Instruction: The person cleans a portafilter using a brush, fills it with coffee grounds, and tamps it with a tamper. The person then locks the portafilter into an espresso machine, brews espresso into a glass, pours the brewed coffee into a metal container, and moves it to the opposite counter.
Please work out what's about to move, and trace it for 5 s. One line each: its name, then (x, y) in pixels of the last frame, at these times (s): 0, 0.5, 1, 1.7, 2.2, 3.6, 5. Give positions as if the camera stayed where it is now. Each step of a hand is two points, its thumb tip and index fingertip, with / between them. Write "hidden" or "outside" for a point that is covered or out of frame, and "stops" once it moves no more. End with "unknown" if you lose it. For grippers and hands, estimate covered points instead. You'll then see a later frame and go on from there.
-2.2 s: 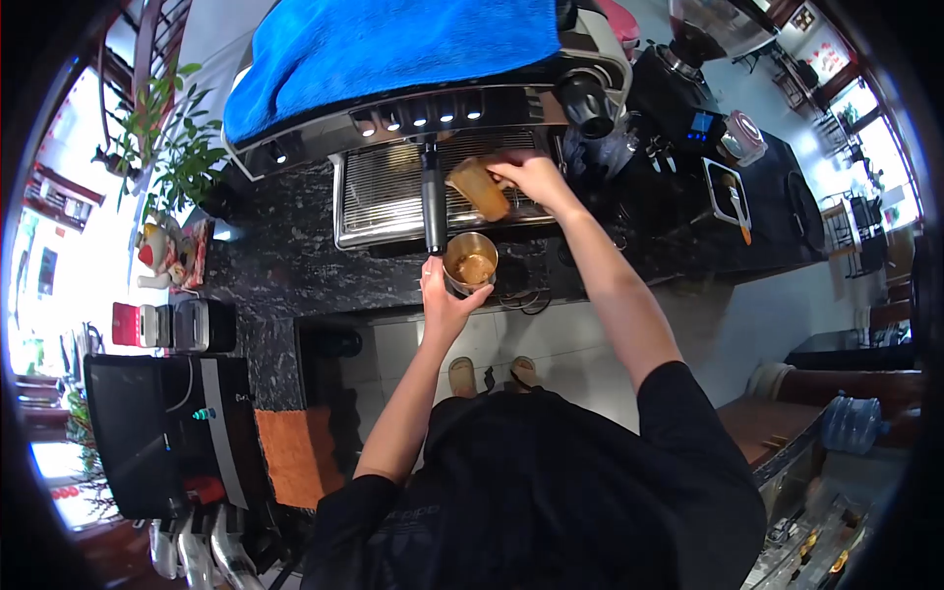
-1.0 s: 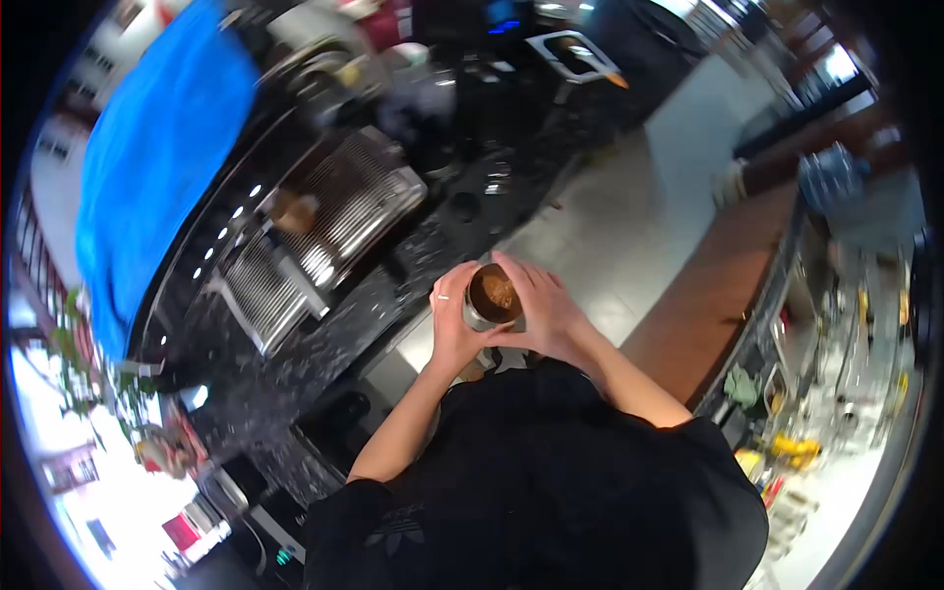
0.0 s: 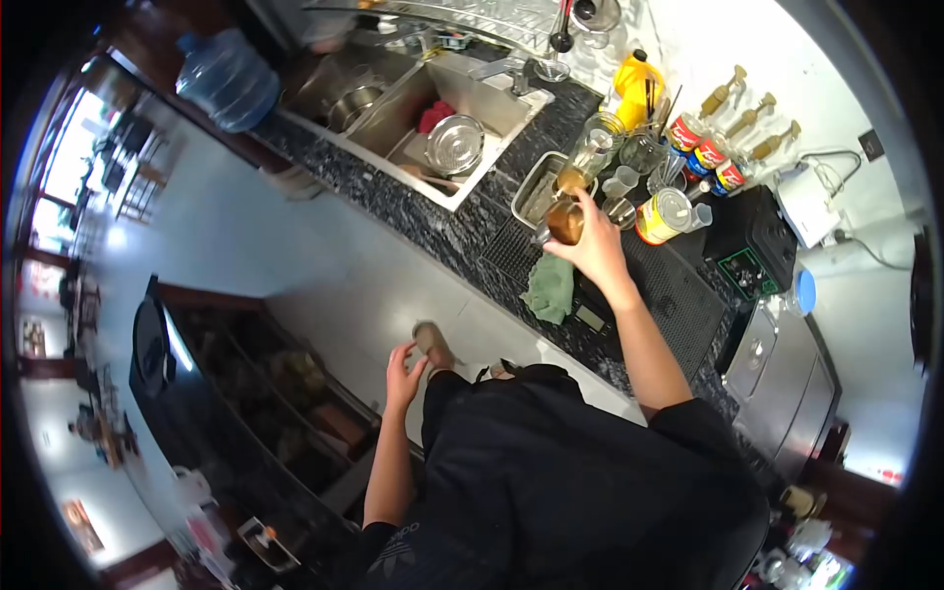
stainless steel cup: (565, 223) (552, 205) stops
left hand: (426, 361)/(413, 343) (352, 314)/(351, 311) (387, 278)/(386, 274) (388, 255)/(384, 253) (396, 243)/(405, 246) (397, 249)/(404, 251) (426, 151)/(416, 142)
right hand: (549, 248)/(578, 189) (535, 218)/(577, 184) stops

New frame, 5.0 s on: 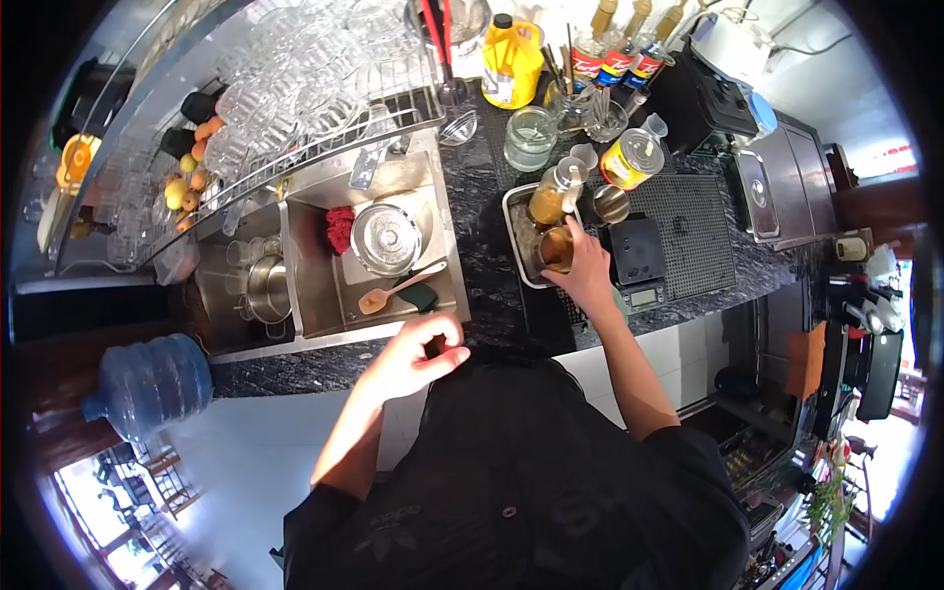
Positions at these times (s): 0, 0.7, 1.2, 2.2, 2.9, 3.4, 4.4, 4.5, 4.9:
left hand: (462, 363)/(441, 362) (252, 571)/outside (230, 567)/outside (462, 323)/(455, 325) (474, 330)/(469, 327) (477, 330)/(474, 326) stops

